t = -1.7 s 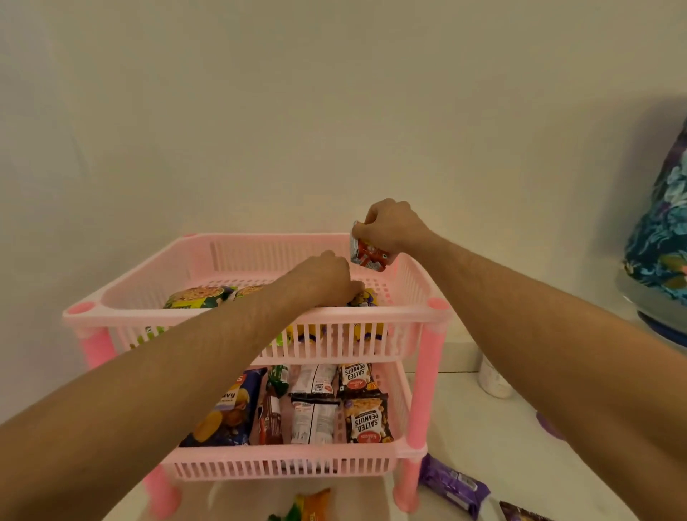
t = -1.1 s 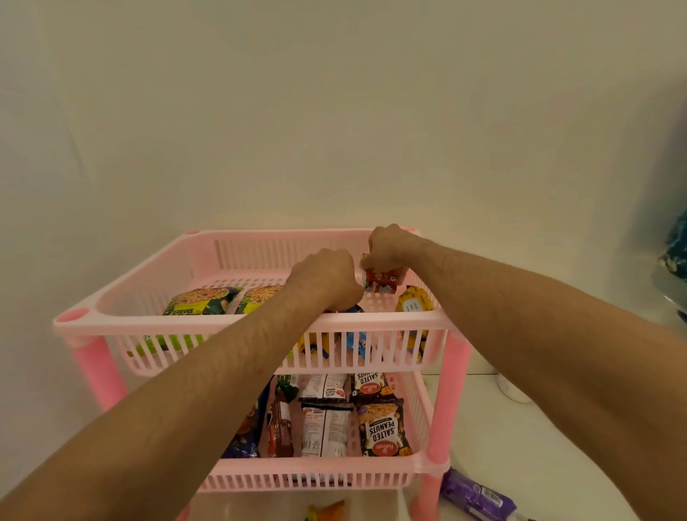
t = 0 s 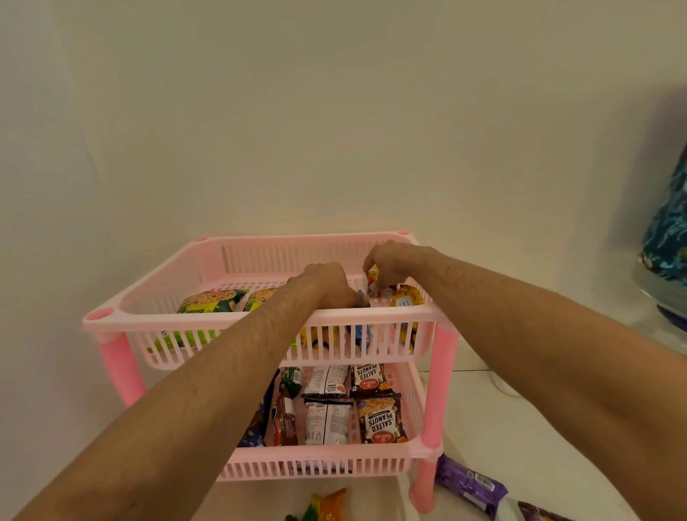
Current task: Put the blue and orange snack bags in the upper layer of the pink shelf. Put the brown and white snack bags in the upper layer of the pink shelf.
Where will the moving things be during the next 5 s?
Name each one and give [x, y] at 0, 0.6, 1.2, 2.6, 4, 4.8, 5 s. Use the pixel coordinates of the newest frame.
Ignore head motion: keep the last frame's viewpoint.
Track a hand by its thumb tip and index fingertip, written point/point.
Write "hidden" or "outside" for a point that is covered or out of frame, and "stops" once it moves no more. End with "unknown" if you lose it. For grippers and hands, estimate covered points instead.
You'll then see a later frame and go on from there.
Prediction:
brown salted peanuts bag: [542, 513] [542, 513] [542, 513] [407, 465] [235, 250] [236, 279] [244, 280]
white-backed snack bag: hidden outside outside outside [284, 247] [275, 276] [268, 278]
left hand: [367, 299]/[341, 302] [442, 267]/[420, 280] outside/[542, 505] outside/[416, 455] [222, 265]/[221, 244] [206, 293]/[219, 278] [232, 289]/[222, 281]
right hand: [371, 289]/[364, 264] [534, 293]/[544, 278] outside outside/[537, 471] [286, 251]/[285, 228] [290, 285]/[286, 272] [274, 283]/[282, 277]

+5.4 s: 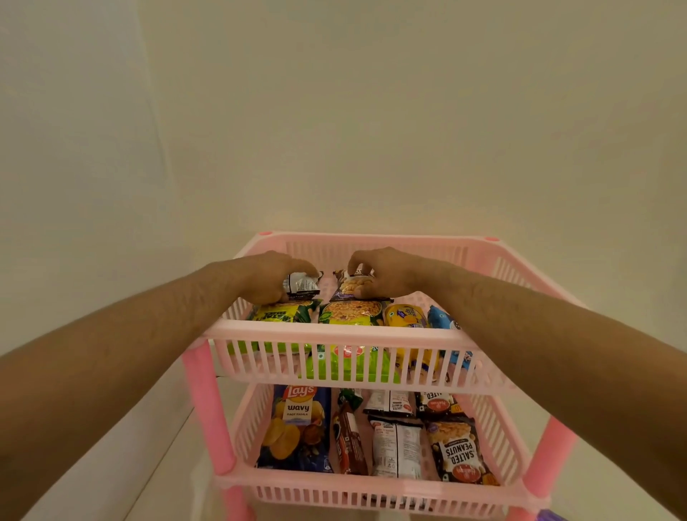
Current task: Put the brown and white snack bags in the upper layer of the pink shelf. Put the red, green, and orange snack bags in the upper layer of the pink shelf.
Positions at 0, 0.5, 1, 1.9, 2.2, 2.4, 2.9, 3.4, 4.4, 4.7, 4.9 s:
red snack bag: outside outside outside outside outside outside outside outside [417, 257] [403, 277] [395, 280]
green snack bag: outside outside outside outside outside outside outside outside [508, 236] [452, 249] [438, 256]
orange snack bag: outside outside outside outside outside outside outside outside [552, 301] [497, 290] [478, 290]
left hand: [286, 297]/[313, 275] [307, 281]/[300, 271] [311, 295]/[309, 274] outside outside outside outside outside [441, 239]/[446, 218] [433, 253]/[427, 243] [424, 257]/[418, 252]
right hand: [353, 291]/[350, 272] [352, 292]/[347, 272] [350, 288]/[345, 266] outside/[369, 512] outside outside outside outside [506, 239]/[500, 246] [438, 246]/[460, 261] [424, 251]/[447, 263]

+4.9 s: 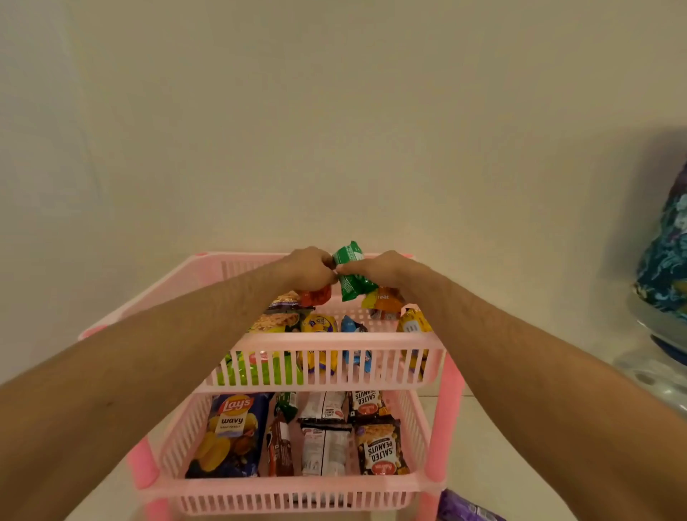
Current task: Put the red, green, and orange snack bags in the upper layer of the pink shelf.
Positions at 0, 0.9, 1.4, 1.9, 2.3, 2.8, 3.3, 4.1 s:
red snack bag: [316, 293] [311, 311] hidden hidden hidden hidden [313, 303] [313, 303]
green snack bag: [353, 271] [340, 293] [343, 298] stops
orange snack bag: [384, 300] [379, 318] [372, 317] [371, 312] stops
left hand: [339, 272]/[337, 268] [330, 302]/[310, 304] [341, 310]/[325, 301] [341, 304]/[323, 297] [341, 306]/[339, 278] [338, 306]/[344, 286] [327, 243]/[330, 244] outside
right hand: [335, 267]/[362, 277] [335, 294]/[356, 298] [343, 297]/[359, 294] [358, 307]/[369, 296] [360, 306]/[365, 294] [371, 318]/[367, 296] [357, 262]/[365, 254] outside/[359, 473]

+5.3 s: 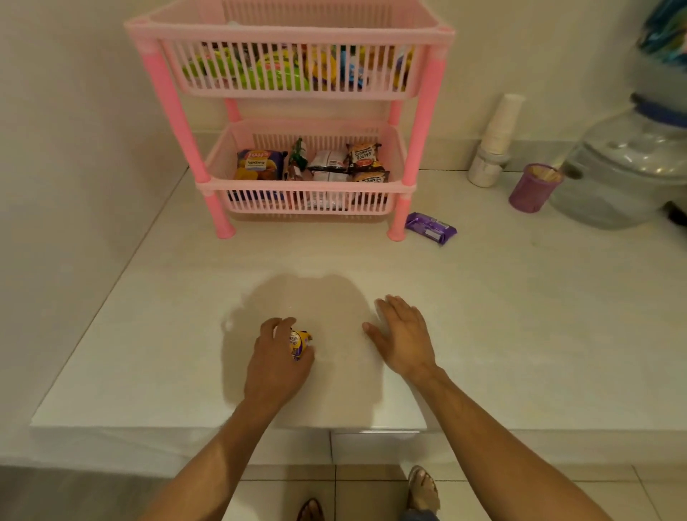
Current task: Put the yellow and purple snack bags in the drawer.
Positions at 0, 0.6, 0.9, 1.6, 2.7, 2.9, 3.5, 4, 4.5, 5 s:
yellow snack bag: [298, 343] [442, 310] [463, 314] [489, 319] [652, 357] [662, 354] [646, 369] stops
purple snack bag: [430, 228] [430, 228] [425, 225] [527, 283] outside outside outside stops
white drawer: [429, 444] [429, 444] [429, 444] [429, 444] [429, 444] [429, 444] [429, 444] [429, 444] [598, 428] outside
left hand: [314, 345]/[298, 319] [441, 315]/[417, 294] [458, 317]/[435, 298] [490, 323]/[464, 300] [663, 362]/[621, 333] [674, 358]/[632, 334] [636, 373]/[599, 352] [606, 396]/[583, 372] [611, 396]/[585, 373] [612, 397]/[586, 376]
right hand: [371, 321]/[384, 300] [447, 240]/[454, 225] [432, 237]/[437, 222] [532, 296]/[536, 290] outside outside outside outside outside outside

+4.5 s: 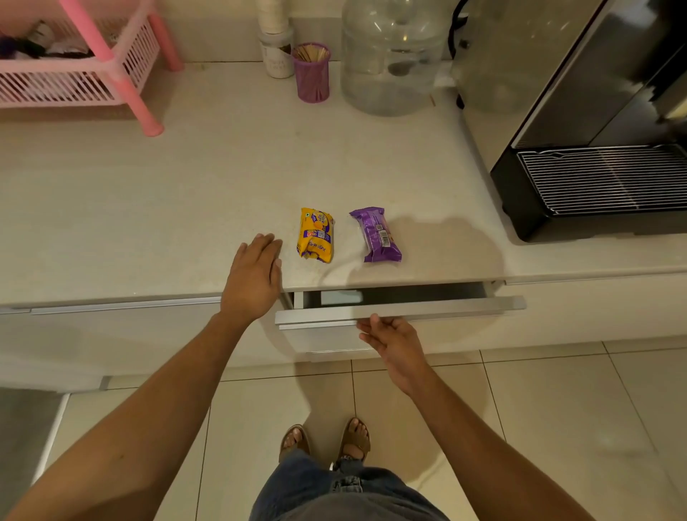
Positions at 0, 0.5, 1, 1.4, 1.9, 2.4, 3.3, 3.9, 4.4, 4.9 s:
yellow snack bag: [316, 234] [316, 234] [316, 234] [316, 234] [325, 239] [353, 311] [362, 327] [373, 312] [388, 300] [388, 300]
purple snack bag: [376, 234] [376, 234] [376, 234] [376, 234] [372, 230] [405, 317] [398, 322] [407, 317] [422, 301] [422, 301]
white drawer: [399, 313] [410, 375] [418, 400] [418, 400] [418, 400] [418, 400] [418, 400] [418, 400] [416, 402] [419, 389]
left hand: [276, 260]/[275, 245] [275, 260]/[275, 247] [275, 263]/[276, 240] [315, 229]/[294, 210] [332, 246]/[317, 215] [362, 321]/[347, 286] [361, 347]/[349, 325] [368, 339]/[354, 309] [363, 405]/[368, 384] [365, 401]/[367, 367]
right hand: [372, 317]/[364, 317] [380, 392]/[372, 388] [399, 418]/[396, 436] [393, 280]/[400, 281] [366, 240]/[385, 225] [405, 332]/[407, 305] [397, 339]/[403, 337] [399, 339]/[412, 320] [409, 389]/[400, 381] [400, 396]/[392, 348]

